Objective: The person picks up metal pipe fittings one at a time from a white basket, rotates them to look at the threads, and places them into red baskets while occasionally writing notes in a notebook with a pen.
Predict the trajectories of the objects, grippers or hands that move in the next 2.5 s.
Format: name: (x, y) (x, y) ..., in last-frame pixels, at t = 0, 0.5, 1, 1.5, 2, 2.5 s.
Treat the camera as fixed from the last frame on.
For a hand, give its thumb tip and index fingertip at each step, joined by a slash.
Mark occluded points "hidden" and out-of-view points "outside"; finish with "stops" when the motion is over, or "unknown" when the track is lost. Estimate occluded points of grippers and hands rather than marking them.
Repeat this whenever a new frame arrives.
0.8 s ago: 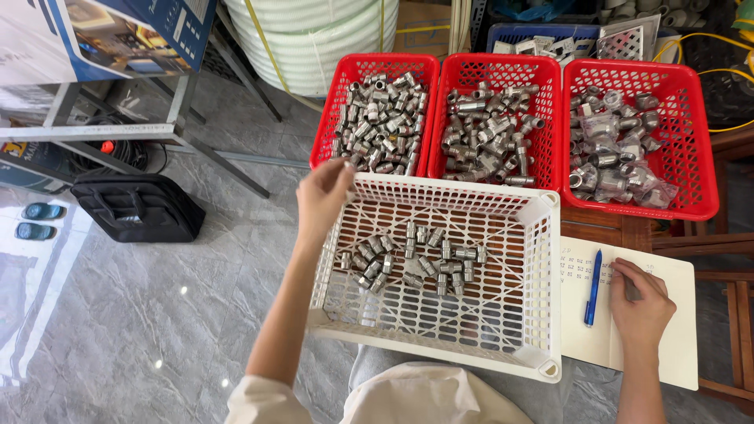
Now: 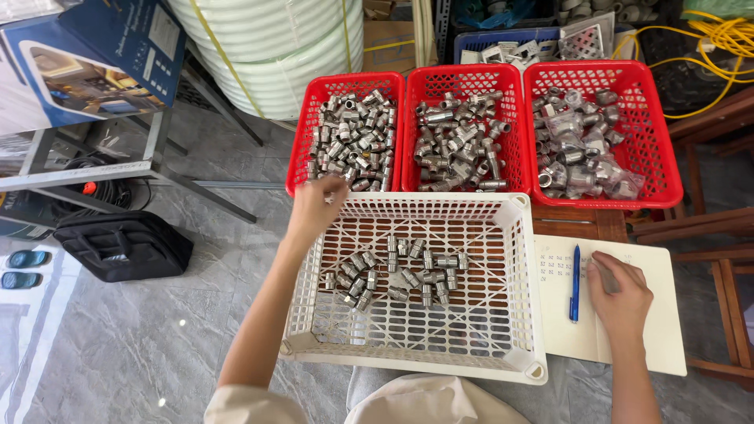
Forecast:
blue pen: (575, 283) (586, 296) (631, 283) (606, 299) (593, 306) (604, 297)
left hand: (344, 187)/(344, 177) (373, 259)/(365, 230) stops
right hand: (586, 265)/(588, 254) (588, 274)/(584, 259) (602, 272)/(608, 274) (565, 281)/(570, 280) (559, 289)/(563, 291) (586, 271)/(584, 265)

